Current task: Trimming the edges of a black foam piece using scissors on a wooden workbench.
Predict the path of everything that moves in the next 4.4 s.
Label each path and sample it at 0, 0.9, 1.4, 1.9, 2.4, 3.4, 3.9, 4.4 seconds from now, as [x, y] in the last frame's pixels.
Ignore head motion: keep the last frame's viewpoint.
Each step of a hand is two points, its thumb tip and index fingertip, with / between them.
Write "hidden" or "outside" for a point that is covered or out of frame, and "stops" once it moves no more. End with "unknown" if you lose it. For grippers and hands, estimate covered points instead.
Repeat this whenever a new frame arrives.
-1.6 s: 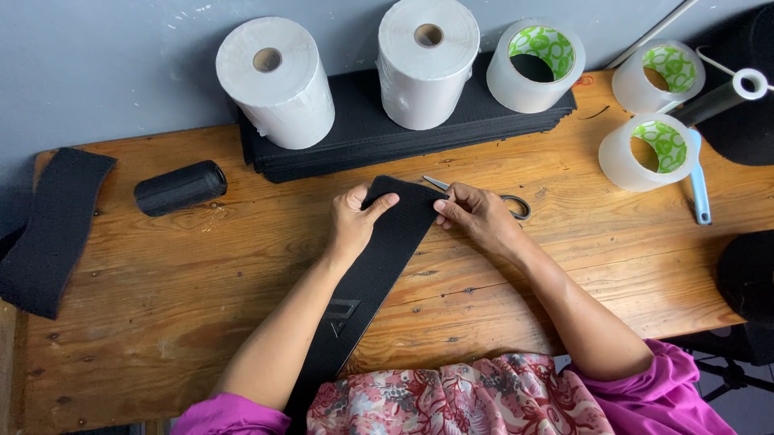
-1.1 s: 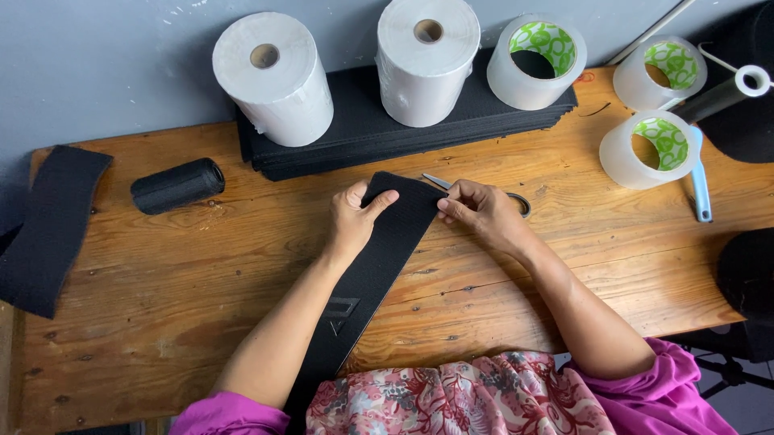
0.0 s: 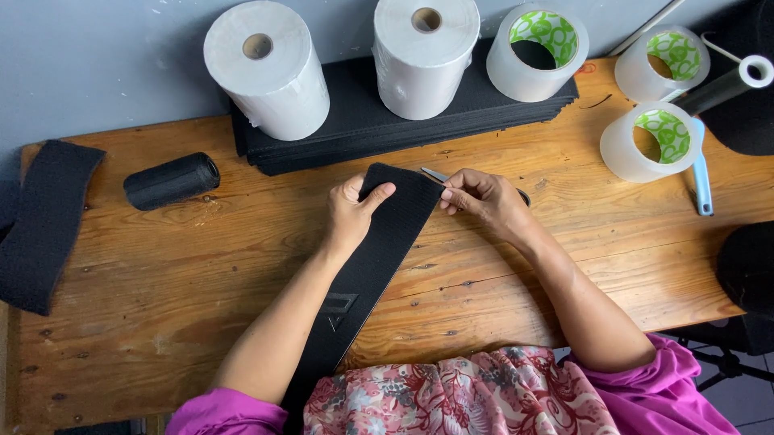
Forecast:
black-handled scissors: [479, 193] [479, 193] [479, 193] [479, 193] [479, 193] [485, 197] [495, 208] [464, 224]
left hand: [394, 180]/[386, 194] [390, 183]/[384, 194] [390, 182]/[380, 199] [388, 182]/[377, 202] [393, 182]/[384, 197] [389, 184]/[373, 205] [389, 182]/[374, 203] [388, 181]/[379, 198]
right hand: [436, 195]/[435, 199] [442, 202]/[441, 199] [437, 198]/[440, 201] [463, 206]/[462, 201] [444, 189]/[446, 196] [504, 222]/[516, 203] [511, 237]/[507, 222] [465, 256]/[466, 251]

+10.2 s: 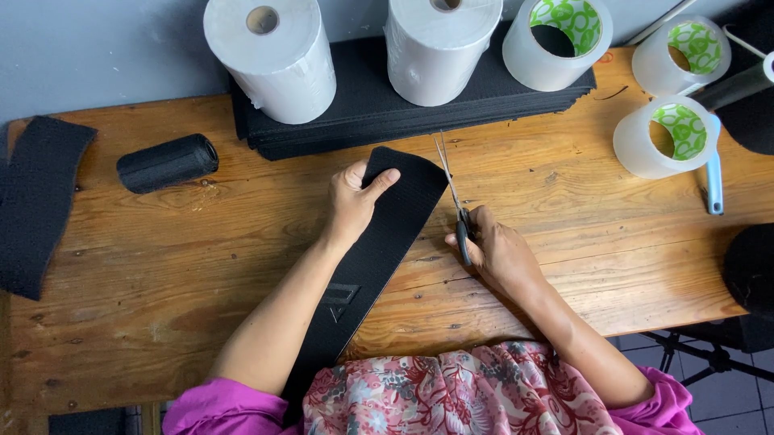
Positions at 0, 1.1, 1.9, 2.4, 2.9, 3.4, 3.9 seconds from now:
black-handled scissors: [458, 208] [460, 208] [468, 211] [472, 212] [490, 219] [531, 201] [530, 205]
left hand: [398, 166]/[393, 179] [395, 166]/[388, 179] [397, 169]/[389, 183] [397, 173]/[387, 186] [396, 173]/[385, 188] [397, 175]/[380, 192] [398, 176]/[375, 195]
right hand: [450, 239]/[468, 229] [450, 240]/[469, 232] [467, 241]/[481, 234] [472, 242]/[486, 238] [496, 249]/[505, 244] [543, 229]/[561, 205] [528, 205]/[536, 199]

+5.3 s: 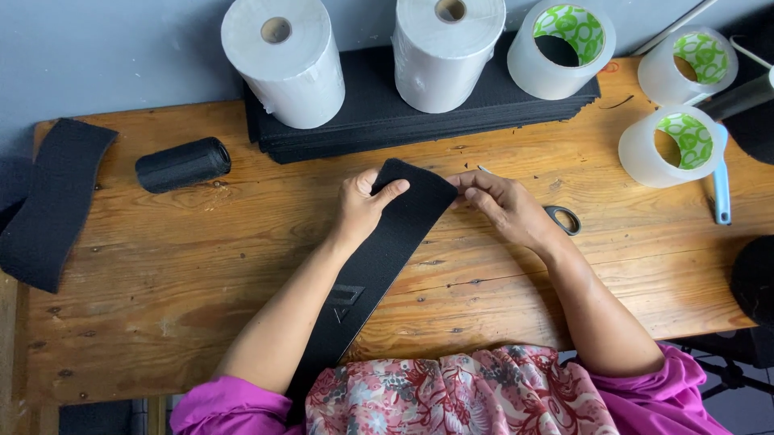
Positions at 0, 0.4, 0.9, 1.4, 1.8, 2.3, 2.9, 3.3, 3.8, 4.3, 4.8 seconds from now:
black foam strip with embossed logo: [347, 295] [348, 296] [346, 297] [344, 302] [349, 288] [366, 275] [382, 269] [386, 265] [380, 243] [359, 201] [409, 209]
left hand: [400, 180]/[395, 188] [407, 182]/[398, 190] [403, 185]/[395, 191] [418, 189]/[404, 190] [393, 223]/[386, 218] [401, 230]/[390, 232] [401, 239]/[404, 231] [400, 236]/[395, 239] [396, 211]/[370, 233] [346, 157]/[345, 158] [407, 181]/[395, 205]
right hand: [469, 192]/[445, 184] [460, 188]/[451, 192] [443, 196]/[440, 189] [446, 189]/[442, 191] [464, 174]/[458, 173] [493, 159]/[488, 155] [520, 149]/[514, 146] [528, 146]/[520, 140] [524, 169]/[525, 131] [436, 253]/[413, 202] [420, 250]/[410, 240]

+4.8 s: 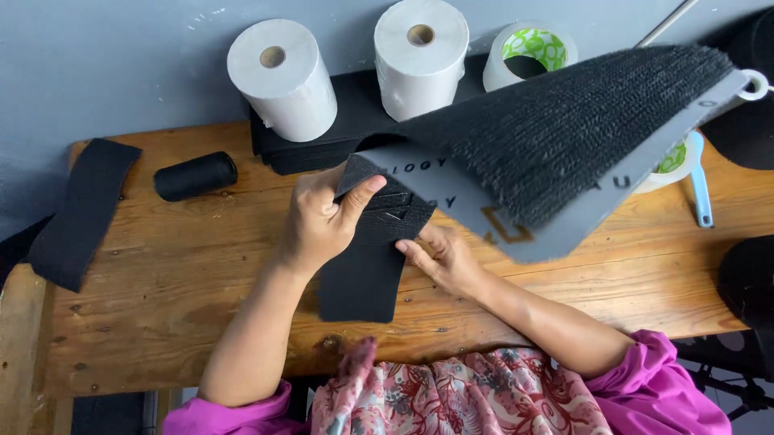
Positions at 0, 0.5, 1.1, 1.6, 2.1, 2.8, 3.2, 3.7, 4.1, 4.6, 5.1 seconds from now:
black foam strip with embossed logo: [389, 205] [267, 175] [217, 200] [215, 203] [219, 202] [236, 222] [259, 241] [290, 246] [307, 251] [312, 256] [302, 253]
left hand: [377, 173]/[369, 197] [203, 149]/[173, 123] [170, 191]/[177, 192] [174, 197]/[179, 196] [182, 197]/[187, 202] [201, 226]/[208, 216] [230, 257]/[230, 251] [194, 276]/[181, 282] [184, 288]/[172, 286] [180, 301]/[175, 270] [173, 297]/[165, 285]
right hand: [406, 248]/[396, 239] [394, 248]/[402, 242] [392, 246]/[404, 239] [400, 242]/[405, 240] [404, 233]/[407, 230] [421, 224]/[424, 223] [432, 224]/[433, 222] [440, 219]/[456, 222] [446, 220]/[452, 221] [453, 219]/[484, 210] [444, 221]/[435, 208]

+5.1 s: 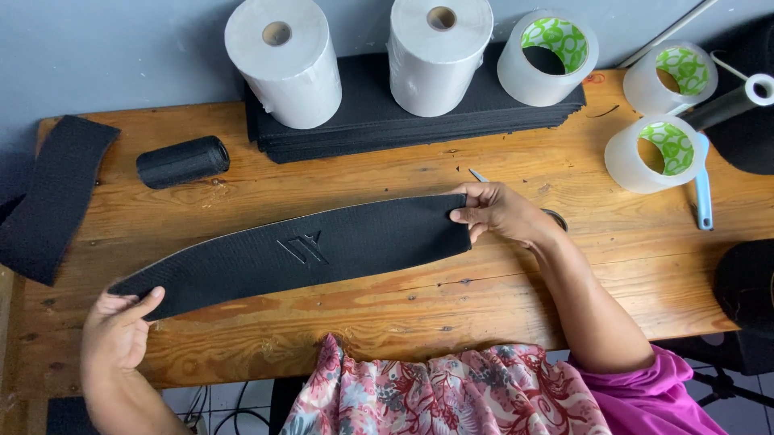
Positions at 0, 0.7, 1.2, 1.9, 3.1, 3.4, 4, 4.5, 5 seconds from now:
black foam strip with embossed logo: [301, 249] [294, 255] [295, 260] [285, 260] [284, 257] [283, 257] [289, 257] [325, 246] [398, 211]
left hand: [159, 292]/[149, 280] [265, 239]/[225, 190] [430, 214]/[422, 204] [426, 206]/[409, 208] [418, 194]/[401, 209] [417, 191]/[398, 203] [427, 196]/[404, 207] [375, 218]/[364, 196] [279, 245]/[275, 224]
right hand: [452, 219]/[443, 205] [437, 224]/[423, 208] [438, 223]/[427, 215] [437, 223]/[428, 195] [435, 241]/[439, 245] [435, 237]/[442, 242] [427, 219]/[436, 227] [463, 195]/[471, 205] [550, 164]/[575, 181]

